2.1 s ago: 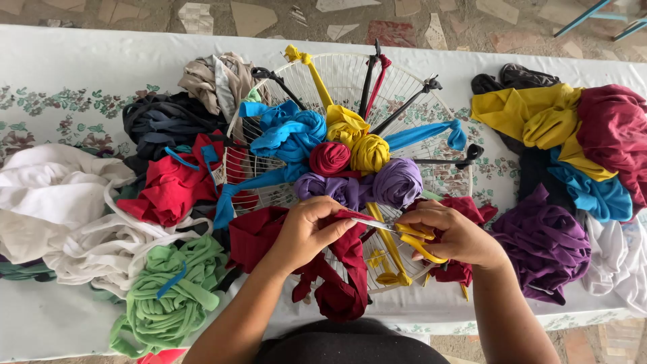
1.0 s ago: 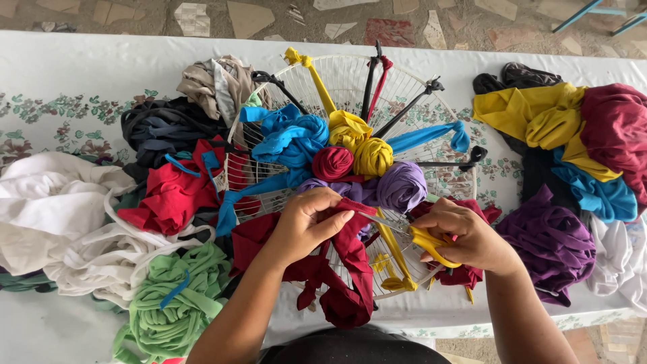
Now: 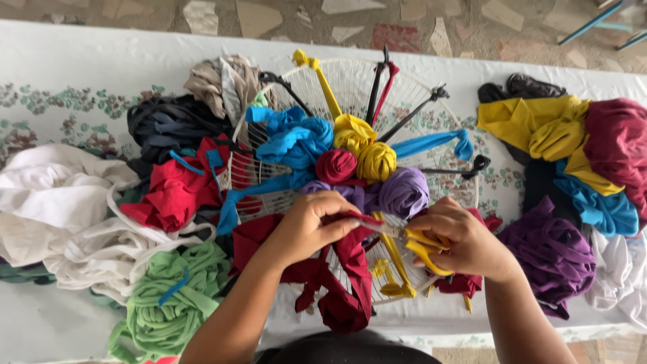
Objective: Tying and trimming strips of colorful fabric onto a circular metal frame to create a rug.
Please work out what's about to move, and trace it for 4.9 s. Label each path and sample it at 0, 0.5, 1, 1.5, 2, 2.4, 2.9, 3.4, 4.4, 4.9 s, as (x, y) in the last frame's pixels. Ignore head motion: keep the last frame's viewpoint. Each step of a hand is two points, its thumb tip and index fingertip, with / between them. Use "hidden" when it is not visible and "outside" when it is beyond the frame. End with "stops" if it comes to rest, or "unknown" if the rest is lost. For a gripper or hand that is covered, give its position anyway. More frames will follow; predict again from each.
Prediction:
yellow-handled scissors: (408, 237) (404, 236) (401, 229) (399, 228) (396, 229) (388, 240) (399, 237) (390, 239) (351, 171) (354, 171)
left hand: (355, 226)/(355, 218) (351, 228)/(353, 219) (354, 221)/(358, 211) (353, 223)/(355, 215) (350, 223)/(352, 216) (344, 234)/(346, 225) (358, 224)/(352, 217) (358, 216)/(355, 214) (370, 207)/(372, 204) (363, 196)/(360, 189)
right hand: (418, 259)/(411, 228) (417, 255)/(407, 228) (411, 258)/(406, 223) (409, 253)/(403, 222) (404, 251)/(400, 223) (393, 261)/(391, 234) (402, 262)/(400, 236) (389, 262)/(391, 233) (362, 200)/(361, 185) (388, 207)/(389, 205)

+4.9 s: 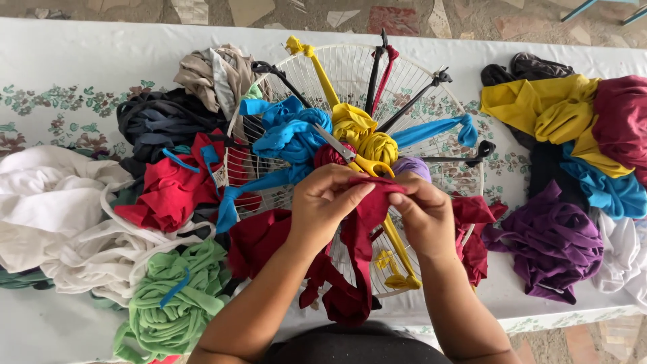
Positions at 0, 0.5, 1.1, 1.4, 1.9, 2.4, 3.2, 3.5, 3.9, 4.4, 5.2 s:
dark red fabric strip: (354, 253) (354, 278) (351, 270) (351, 268) (348, 267) (349, 263) (345, 262) (344, 261) (346, 266) stops
left hand: (366, 187)/(363, 180) (399, 252)/(385, 217) (365, 206)/(363, 202) (369, 210)/(363, 200) (356, 191)/(352, 182) (362, 191)/(361, 183) (348, 183)/(352, 178) (358, 191)/(357, 185) (381, 227)/(370, 202) (389, 234)/(391, 226) (385, 209)/(375, 200)
right hand: (392, 198)/(393, 196) (403, 200)/(413, 197) (378, 205)/(387, 197) (379, 193)/(388, 195) (370, 203)/(390, 181) (382, 203)/(393, 201) (378, 217)/(383, 210) (384, 221)/(385, 201) (378, 205)/(381, 200) (400, 178)/(398, 173) (395, 191)/(388, 181)

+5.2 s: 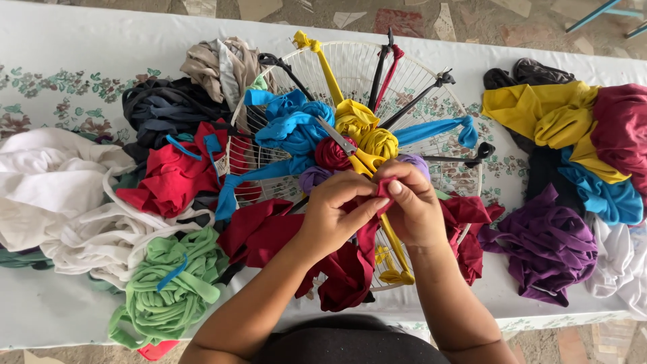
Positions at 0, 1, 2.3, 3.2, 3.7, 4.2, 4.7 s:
left hand: (384, 203)/(375, 193) (384, 218)/(379, 202) (375, 207)/(372, 199) (376, 195)/(369, 189) (373, 196)/(366, 188) (369, 198)/(365, 191) (364, 199)/(360, 193)
right hand: (395, 185)/(388, 175) (379, 198)/(379, 195) (387, 205)/(386, 202) (385, 203)/(395, 197) (385, 199)/(394, 197) (380, 203)/(384, 194) (372, 209)/(376, 192)

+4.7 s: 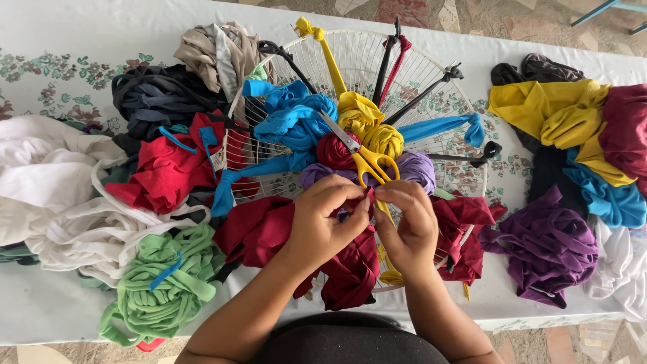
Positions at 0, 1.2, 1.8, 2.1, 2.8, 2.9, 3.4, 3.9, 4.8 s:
yellow-handled scissors: (360, 151) (356, 154) (362, 158) (360, 177) (372, 211) (373, 211) (375, 212) (375, 214) (384, 198)
dark red fabric strip: (350, 261) (345, 251) (340, 250) (338, 248) (337, 248) (337, 248) (338, 248) (341, 253) (339, 254)
left hand: (368, 202)/(363, 195) (352, 192)/(351, 185) (340, 184)/(338, 180) (338, 183)/(338, 176) (343, 188)/(345, 182) (344, 189)/(346, 184) (344, 191)/(346, 184) (350, 199)/(347, 187) (343, 192)/(339, 184)
right hand: (375, 211)/(380, 195) (368, 175)/(373, 151) (356, 192)/(367, 157) (364, 212)/(366, 168) (380, 246)/(377, 196) (379, 246)/(377, 194) (374, 239)/(379, 199) (384, 239)/(381, 198) (389, 222)/(393, 185)

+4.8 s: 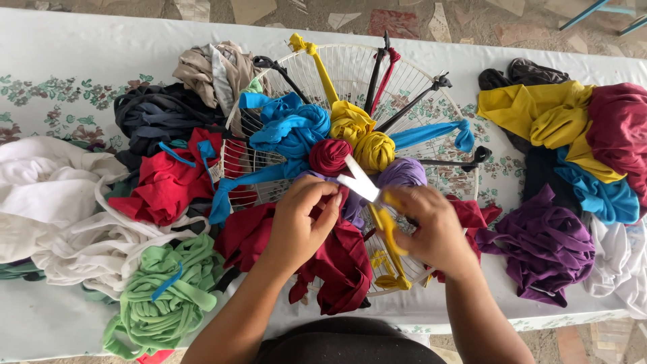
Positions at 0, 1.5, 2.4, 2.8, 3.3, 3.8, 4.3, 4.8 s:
yellow-handled scissors: (381, 202) (366, 147) stops
dark red fabric strip: (338, 258) (342, 271) (340, 270) (340, 269) (341, 271) (342, 264) (342, 266) (343, 269)
left hand: (339, 198)/(336, 190) (367, 221)/(366, 211) (372, 224)/(371, 208) (372, 228)/(370, 214) (375, 233)/(372, 221) (358, 210)/(363, 201) (363, 209)/(361, 193) (364, 215)/(362, 200)
right hand: (387, 226)/(388, 190) (370, 218)/(373, 208) (386, 207)/(381, 192) (383, 214)/(389, 186) (388, 201)/(386, 188) (379, 204)/(379, 200) (386, 199)/(382, 198) (384, 205)/(378, 196)

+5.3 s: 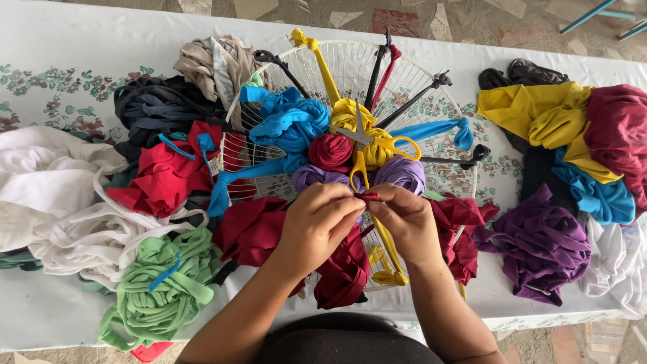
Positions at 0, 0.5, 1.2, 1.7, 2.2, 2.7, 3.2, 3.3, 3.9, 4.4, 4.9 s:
dark red fabric strip: (341, 263) (341, 261) (337, 260) (338, 261) (341, 265) (342, 258) (345, 265) (348, 266) (328, 247) (314, 221) (321, 227)
left hand: (361, 208)/(360, 200) (352, 201)/(353, 195) (362, 217)/(362, 210) (359, 222)/(357, 218) (376, 211)/(367, 198) (366, 206)/(368, 202) (370, 204)/(366, 199) (376, 219)/(367, 197) (370, 189)/(369, 198) (311, 174)/(294, 176) (357, 183)/(353, 178)
right hand: (372, 206)/(368, 199) (363, 210)/(369, 205) (377, 208)/(376, 204) (412, 195)/(402, 190) (394, 198)/(390, 192) (384, 203)/(384, 199) (390, 196)/(387, 191) (400, 182)/(394, 184) (482, 143)/(474, 152) (484, 155)/(480, 161) (426, 170)/(422, 174)

